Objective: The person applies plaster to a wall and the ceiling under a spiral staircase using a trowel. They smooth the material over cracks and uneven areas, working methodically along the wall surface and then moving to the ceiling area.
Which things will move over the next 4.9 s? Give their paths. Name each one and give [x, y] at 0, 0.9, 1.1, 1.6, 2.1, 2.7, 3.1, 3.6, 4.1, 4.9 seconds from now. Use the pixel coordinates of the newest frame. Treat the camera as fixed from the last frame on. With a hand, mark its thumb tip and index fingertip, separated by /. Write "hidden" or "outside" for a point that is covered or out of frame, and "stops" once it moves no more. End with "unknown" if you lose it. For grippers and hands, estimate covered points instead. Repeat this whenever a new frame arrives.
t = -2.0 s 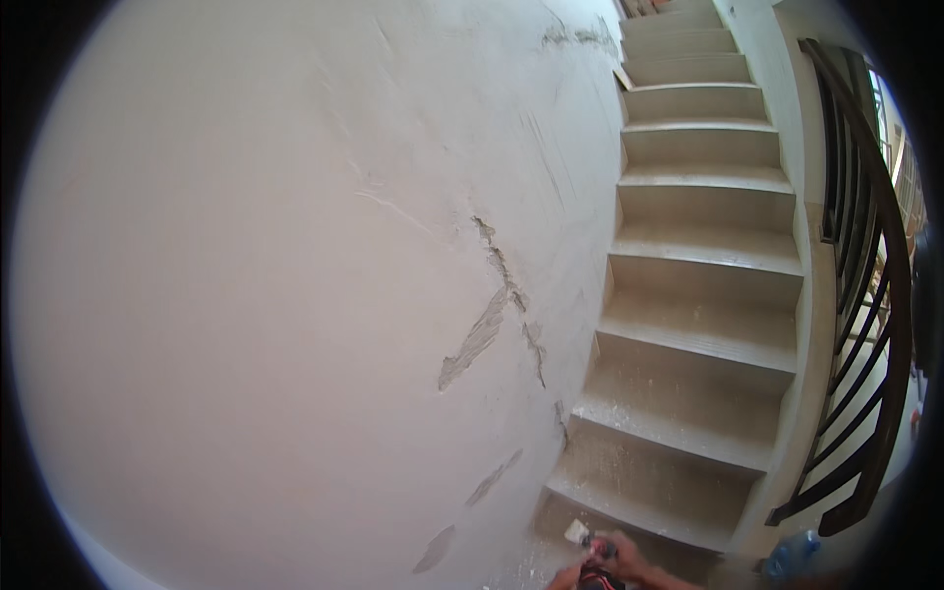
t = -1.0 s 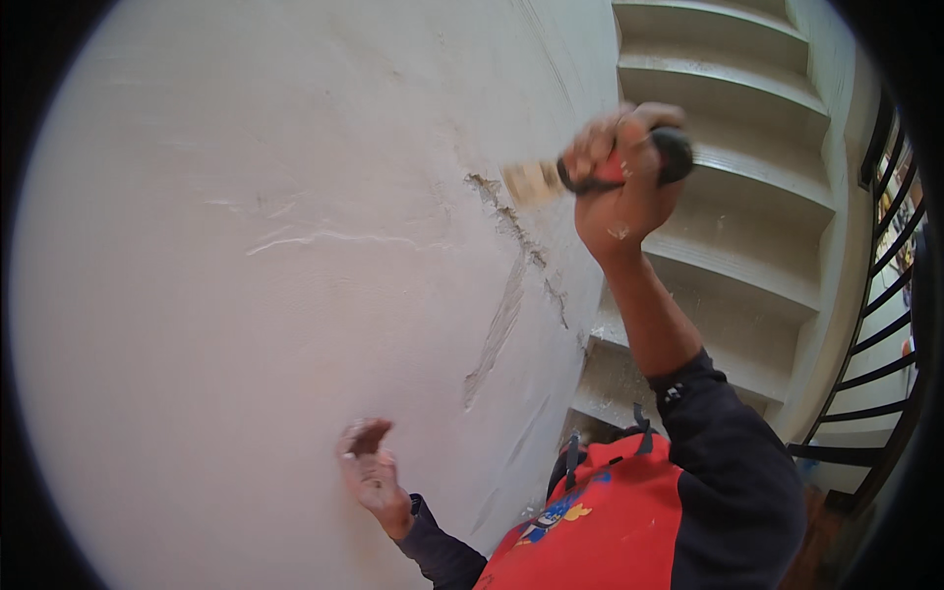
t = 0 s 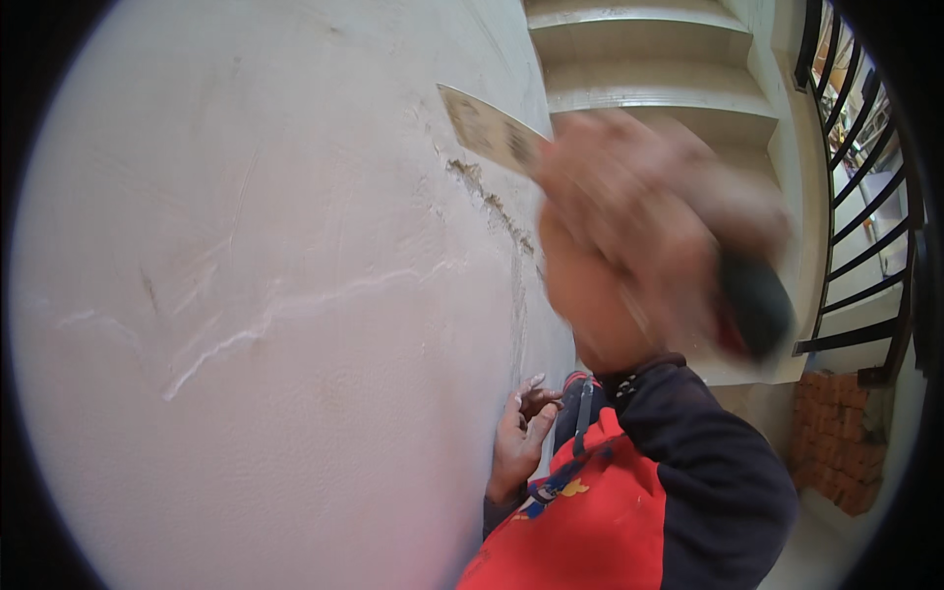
putty knife with red and black handle: [583, 192] [551, 189] [510, 191] [499, 147] [511, 137] [482, 36] [485, 138] [501, 101] [505, 81] [492, 99]
right hand: [559, 118]/[568, 137] [587, 172]/[601, 199] [502, 175]/[510, 193] [473, 116]/[497, 139] [476, 125]/[500, 121] [451, 65]/[477, 87] [481, 82]/[511, 93] [482, 93]/[503, 106] [462, 54]/[467, 59] [421, 46]/[451, 51]

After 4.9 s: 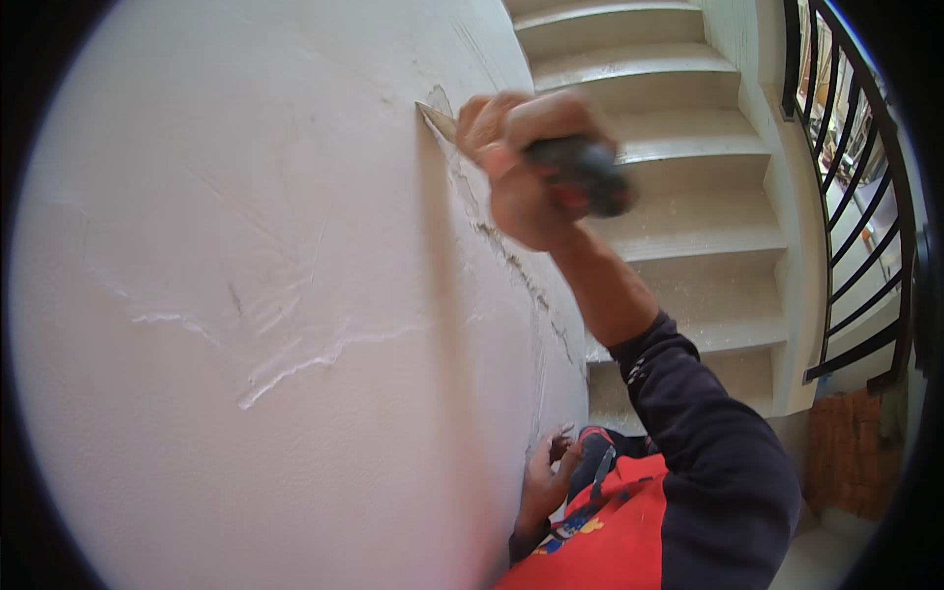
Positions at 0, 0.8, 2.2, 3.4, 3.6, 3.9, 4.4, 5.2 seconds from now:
putty knife with red and black handle: [509, 152] [481, 101] [449, 38] [558, 117] [551, 190] [538, 211] [522, 194] [515, 195]
right hand: [450, 104]/[474, 109] [449, 34]/[464, 48] [428, 18]/[445, 39] [565, 108]/[562, 119] [554, 162]/[562, 166] [540, 188]/[562, 196] [493, 198]/[509, 204] [493, 187]/[508, 200]

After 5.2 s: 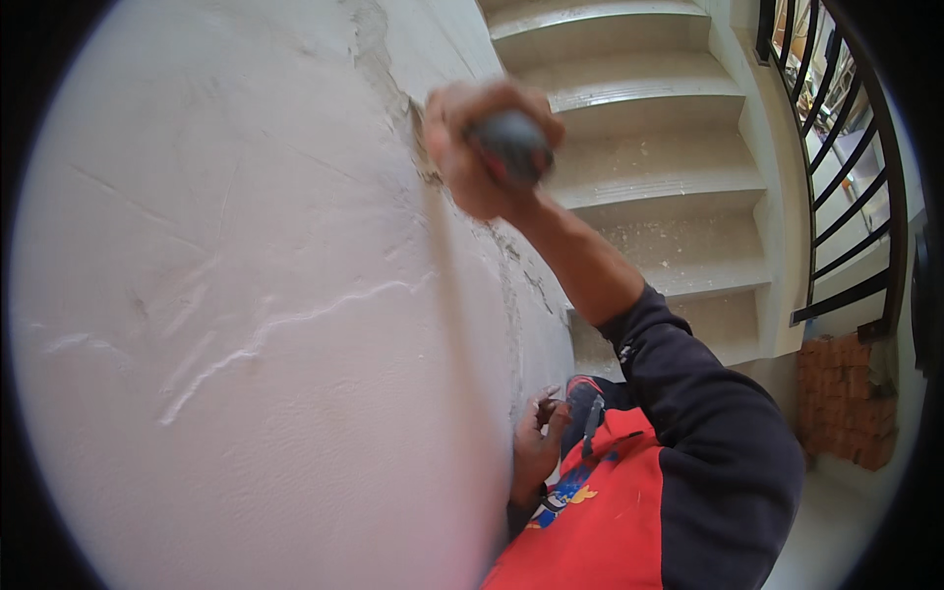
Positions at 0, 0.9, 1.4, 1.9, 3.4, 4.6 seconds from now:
putty knife with red and black handle: [472, 140] [463, 125] [456, 137] [455, 89] [515, 297] [565, 257]
right hand: [444, 134]/[463, 148] [414, 85]/[436, 95] [435, 72]/[453, 82] [431, 76]/[441, 81] [507, 339]/[534, 335] [565, 277]/[589, 276]

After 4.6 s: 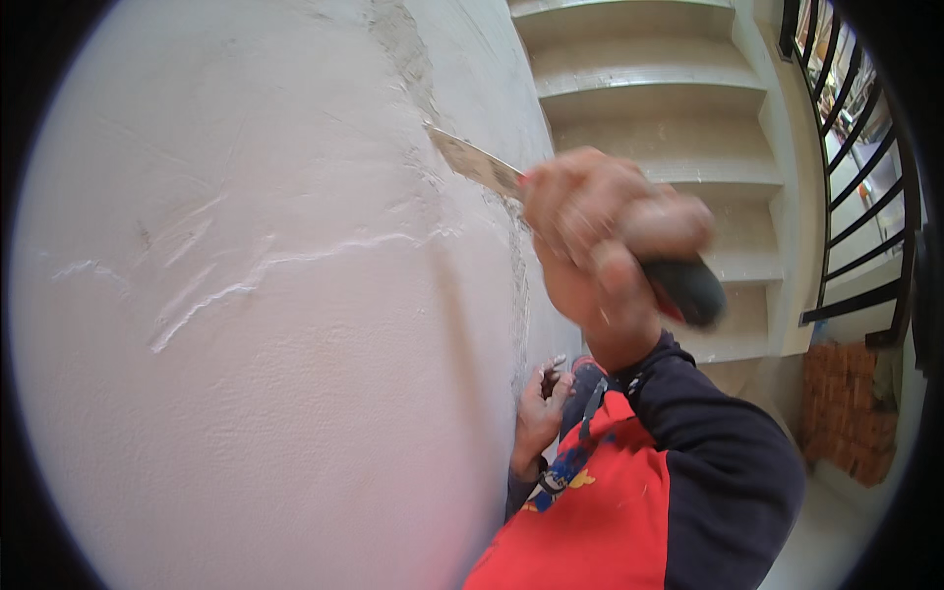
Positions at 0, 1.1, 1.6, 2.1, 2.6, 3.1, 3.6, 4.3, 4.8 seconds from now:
putty knife with red and black handle: [558, 209] [526, 165] [491, 149] [500, 136] [490, 134] [552, 167] [536, 167] [590, 171] [548, 163]
right hand: [557, 228]/[582, 230] [534, 170]/[570, 174] [491, 144]/[525, 162] [519, 133]/[565, 149] [481, 129]/[508, 141] [513, 122]/[543, 134] [535, 182]/[568, 201] [560, 148]/[556, 142] [560, 188]/[577, 191]

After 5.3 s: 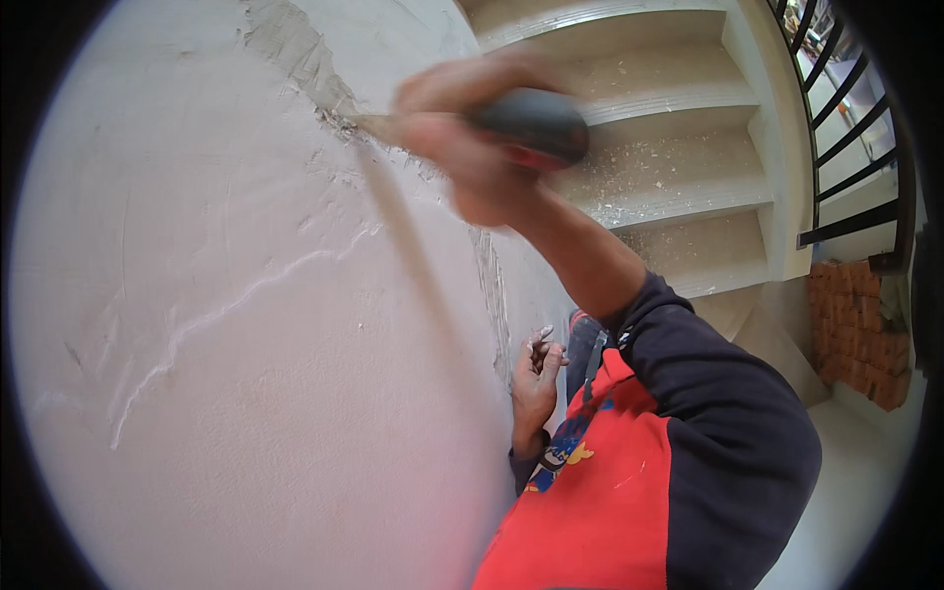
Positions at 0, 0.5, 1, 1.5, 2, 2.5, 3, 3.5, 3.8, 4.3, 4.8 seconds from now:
putty knife with red and black handle: [443, 128] [418, 88] [466, 25] [596, 218] [664, 251] [662, 252] outside hidden hidden hidden hidden
left hand: [555, 346]/[548, 329] [553, 350]/[547, 333] [556, 350]/[552, 334] [557, 351]/[551, 336] [554, 349]/[556, 347] [513, 316]/[523, 319] outside outside/[221, 557] [439, 272]/[450, 248] [462, 272]/[464, 252] [443, 281]/[443, 254]
right hand: [426, 112]/[452, 125] [455, 70]/[447, 79] outside/[526, 4] [598, 176]/[611, 190] [658, 205]/[668, 222] [650, 205]/[658, 215] outside unknown

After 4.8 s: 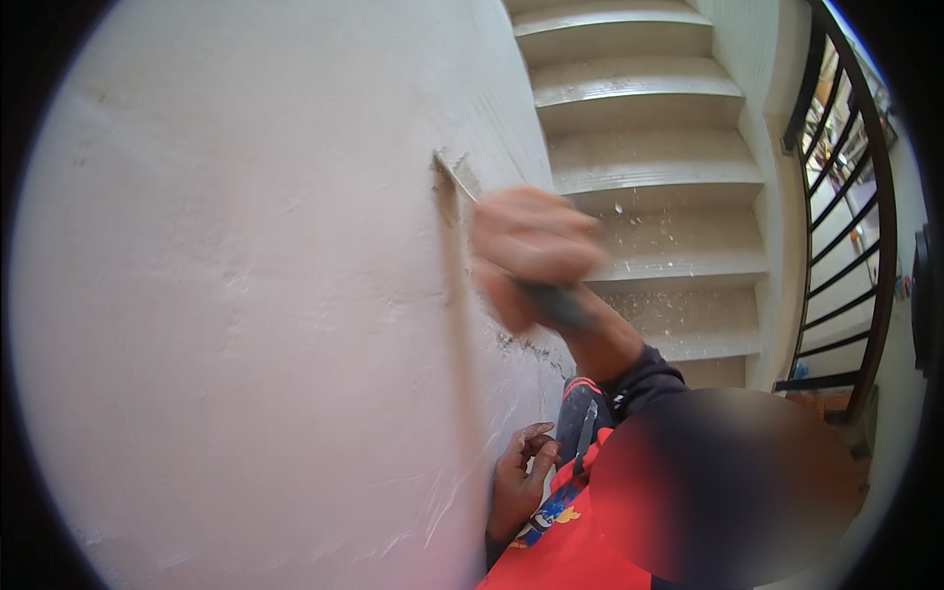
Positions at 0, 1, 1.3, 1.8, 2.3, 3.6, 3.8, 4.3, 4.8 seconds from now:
putty knife with red and black handle: [504, 239] [510, 255] [502, 306] [507, 277] [586, 271] [542, 254] [509, 245] [518, 248] [582, 294]
right hand: [473, 239]/[503, 257] [482, 292]/[516, 302] [482, 303]/[513, 311] [503, 359]/[528, 348] [591, 342]/[622, 330] [527, 296]/[569, 305] [517, 312]/[566, 321] [532, 299]/[558, 290] [583, 324]/[581, 296]

